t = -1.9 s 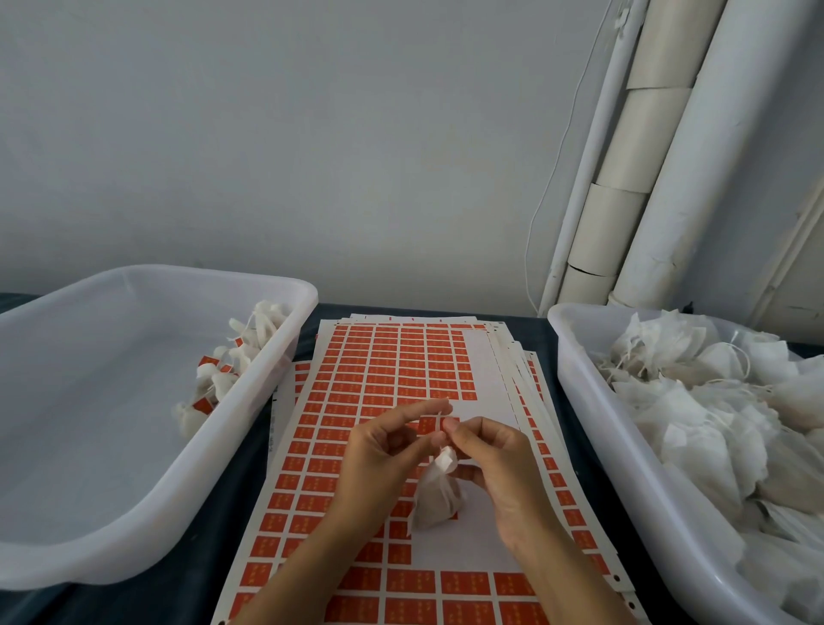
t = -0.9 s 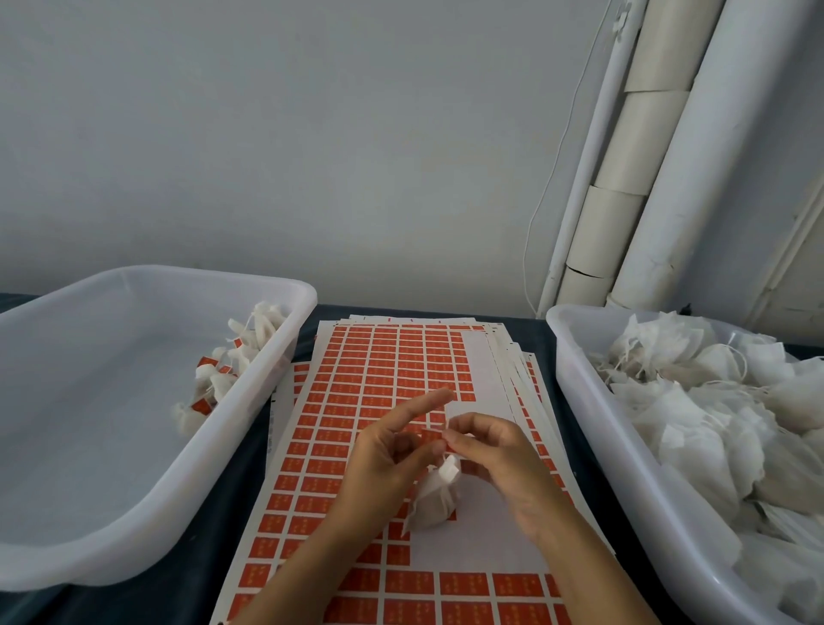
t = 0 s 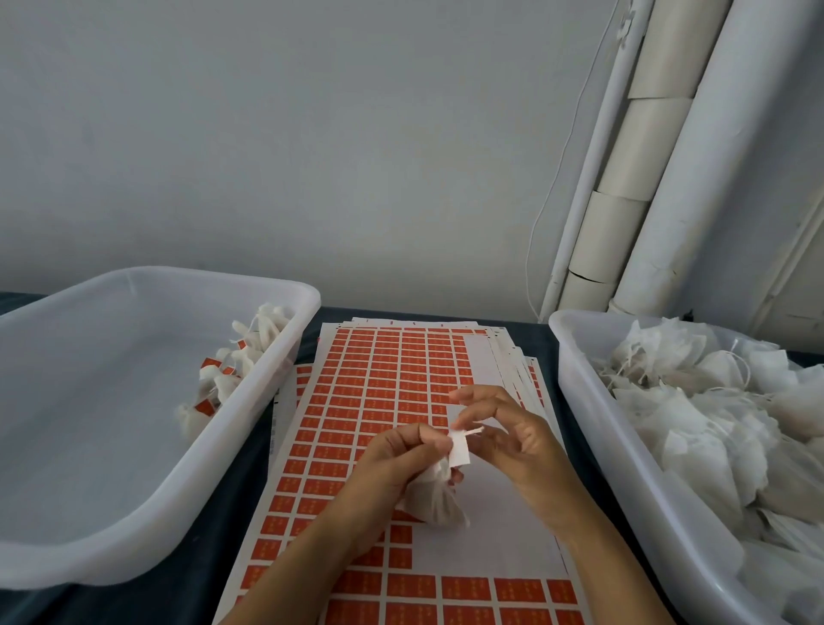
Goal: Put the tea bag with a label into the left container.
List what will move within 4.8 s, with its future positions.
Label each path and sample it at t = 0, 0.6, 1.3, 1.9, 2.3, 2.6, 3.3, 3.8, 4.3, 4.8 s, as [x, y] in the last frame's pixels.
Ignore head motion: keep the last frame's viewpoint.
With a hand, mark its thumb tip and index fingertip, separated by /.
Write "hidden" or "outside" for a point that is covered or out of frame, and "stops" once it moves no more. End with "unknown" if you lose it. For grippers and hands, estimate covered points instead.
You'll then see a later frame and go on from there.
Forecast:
white tea bag: [434, 499] [419, 495] [426, 506] [430, 511] [431, 513] [429, 515] [427, 513] [415, 510] stops
orange sticker label: [458, 448] [445, 433] [450, 433] [449, 438] [450, 440] [450, 439] [447, 437] [439, 434] [443, 441] [445, 439]
left hand: [449, 442]/[458, 459] [441, 438]/[446, 453] [447, 442]/[458, 457] [444, 439]/[468, 460] [447, 441]/[473, 467] [447, 439]/[471, 464] [458, 432]/[476, 463] [438, 438]/[455, 467] [438, 440]/[451, 478] [442, 435]/[448, 468]
right hand: [454, 438]/[447, 420] [453, 442]/[456, 434] [452, 433]/[456, 433] [450, 432]/[451, 436] [449, 431]/[448, 436] [451, 431]/[450, 435] [447, 431]/[450, 435] [440, 429]/[452, 413] [442, 432]/[442, 462] [448, 433]/[439, 453]

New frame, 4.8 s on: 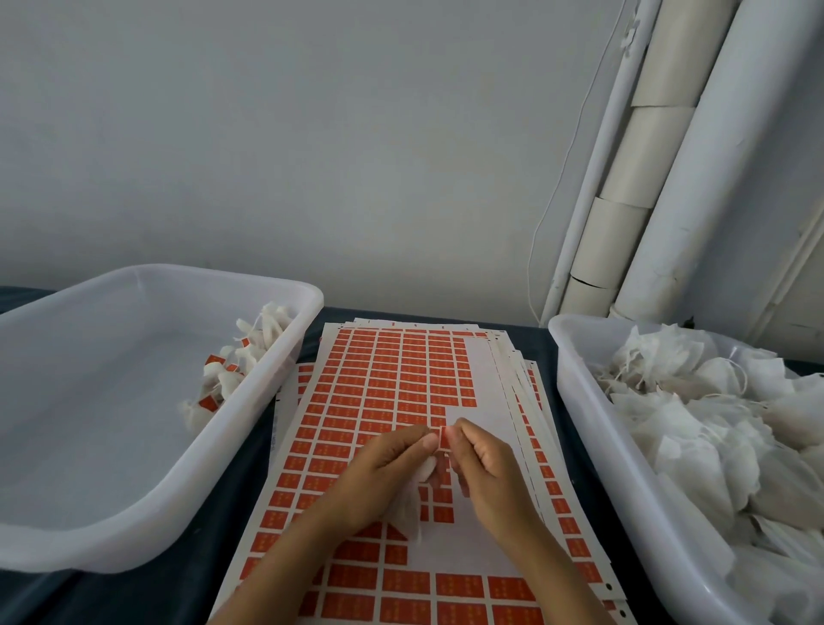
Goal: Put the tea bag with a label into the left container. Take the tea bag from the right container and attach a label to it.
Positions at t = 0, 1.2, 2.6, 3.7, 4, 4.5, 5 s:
white tea bag: [408, 505] [270, 289] hidden hidden hidden hidden hidden
white tea bag: hidden hidden hidden [599, 317] [533, 324] [440, 401] [427, 418]
left hand: [440, 435]/[445, 467] [268, 309]/[255, 305] [446, 382]/[448, 368] [491, 368]/[490, 356] [496, 319]/[496, 317] [443, 375]/[434, 368] [455, 410]/[437, 391]
right hand: [446, 432]/[437, 452] [429, 463]/[419, 475] [546, 333]/[529, 334] [622, 254]/[607, 264] [543, 251]/[528, 263] [455, 365]/[457, 354] [452, 395]/[445, 400]

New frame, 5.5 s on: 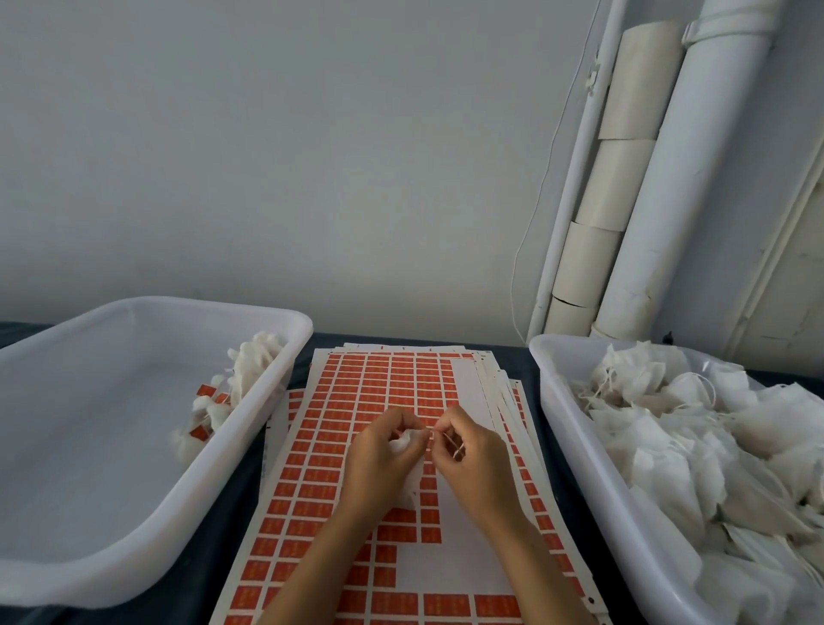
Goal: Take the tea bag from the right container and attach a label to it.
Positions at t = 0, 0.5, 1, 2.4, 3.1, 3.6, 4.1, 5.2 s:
white tea bag: [407, 457] [414, 472] [402, 454] [413, 467] [415, 470] [427, 467] [427, 468] [419, 473]
left hand: [427, 428]/[430, 433] [437, 438]/[439, 438] [409, 419]/[415, 429] [422, 433]/[422, 430] [420, 442]/[410, 431] [436, 446]/[426, 429] [435, 446]/[434, 427] [414, 439]/[411, 402]
right hand: [422, 438]/[428, 438] [439, 429]/[441, 430] [438, 433]/[444, 440] [422, 447]/[415, 444] [413, 452]/[420, 449] [429, 435]/[434, 442] [428, 440]/[436, 445] [425, 441]/[430, 432]

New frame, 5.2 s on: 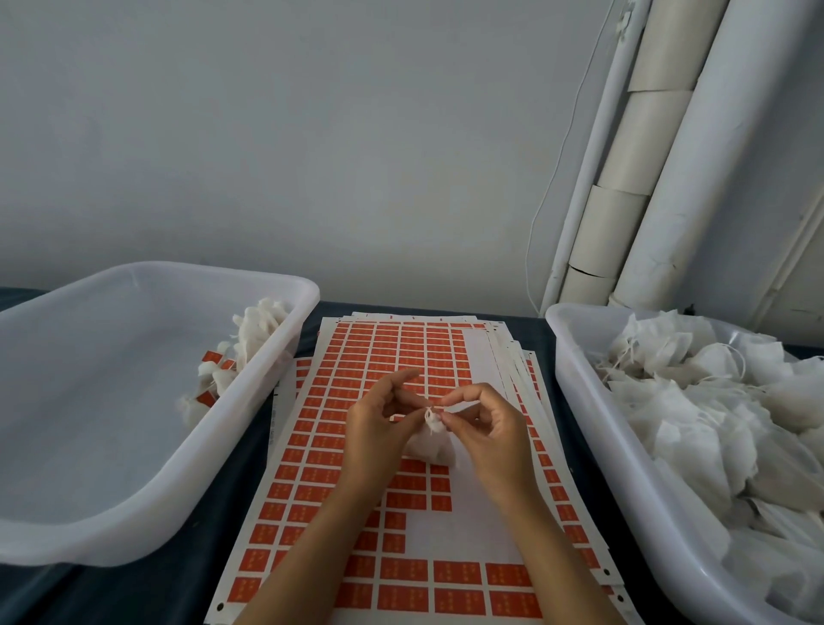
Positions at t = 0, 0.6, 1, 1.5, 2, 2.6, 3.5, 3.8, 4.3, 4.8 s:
white tea bag: [430, 441] [432, 450] [437, 421] [428, 413] [426, 416] [418, 424] stops
left hand: [424, 407]/[422, 369] [426, 413]/[434, 396] [467, 425]/[455, 409] [442, 412]/[437, 418] [438, 412]/[430, 426] [429, 416]/[427, 431] stops
right hand: [436, 409]/[441, 399] [438, 412]/[441, 412] [449, 400]/[454, 400] [437, 425]/[447, 416] [464, 407]/[481, 408] [427, 473]/[425, 442] [458, 550]/[444, 508] [458, 546]/[442, 508] [456, 549]/[440, 506] [458, 557]/[437, 530]

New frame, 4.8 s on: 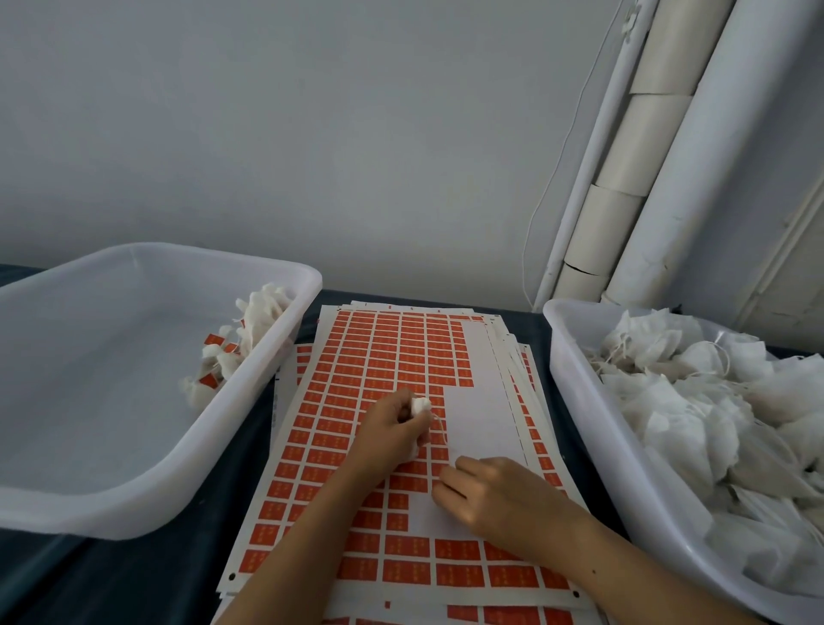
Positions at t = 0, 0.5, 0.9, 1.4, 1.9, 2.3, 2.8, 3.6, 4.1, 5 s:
white tea bag: [420, 412] [419, 413] [419, 410] [418, 410] [398, 416] [394, 438] [402, 438] [412, 442] stops
orange sticker label: [439, 486] [438, 485] [432, 474] [424, 479] [466, 355] [462, 357] [442, 375] [429, 394] stops
left hand: [431, 405]/[430, 417] [430, 405]/[429, 416] [428, 403]/[430, 417] [426, 406]/[428, 418] [413, 384]/[416, 387] [417, 385]/[417, 383] [411, 390]/[434, 391] [421, 395]/[450, 378] [422, 399]/[447, 378] [432, 398]/[452, 378]
right hand: [455, 537]/[436, 511] [444, 518]/[434, 484] [421, 452]/[419, 450] [420, 447]/[428, 445] [476, 355]/[480, 350] [471, 360]/[471, 357] [454, 375]/[453, 372] [438, 383]/[446, 378] stops

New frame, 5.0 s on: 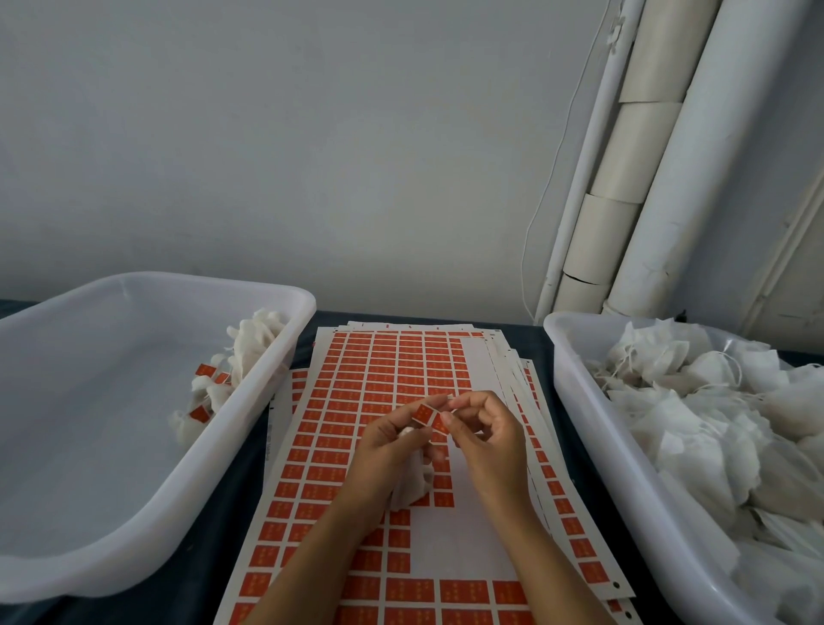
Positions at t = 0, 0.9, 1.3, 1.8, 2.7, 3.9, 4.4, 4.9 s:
orange sticker label: [433, 419] [437, 434] [445, 437] [443, 428] [442, 428] [445, 430] [437, 425] [443, 434]
left hand: [431, 424]/[451, 402] [430, 424]/[420, 378] [431, 414]/[449, 438] [432, 425]/[443, 447] [435, 427]/[443, 444] [440, 434]/[442, 452] [435, 428]/[437, 445] [436, 432]/[450, 452]
right hand: [443, 408]/[449, 405] [438, 420]/[440, 418] [441, 424]/[447, 422] [453, 420]/[457, 414] [446, 434]/[450, 433] [445, 424]/[449, 427] [432, 424]/[438, 434] [443, 421]/[437, 449]

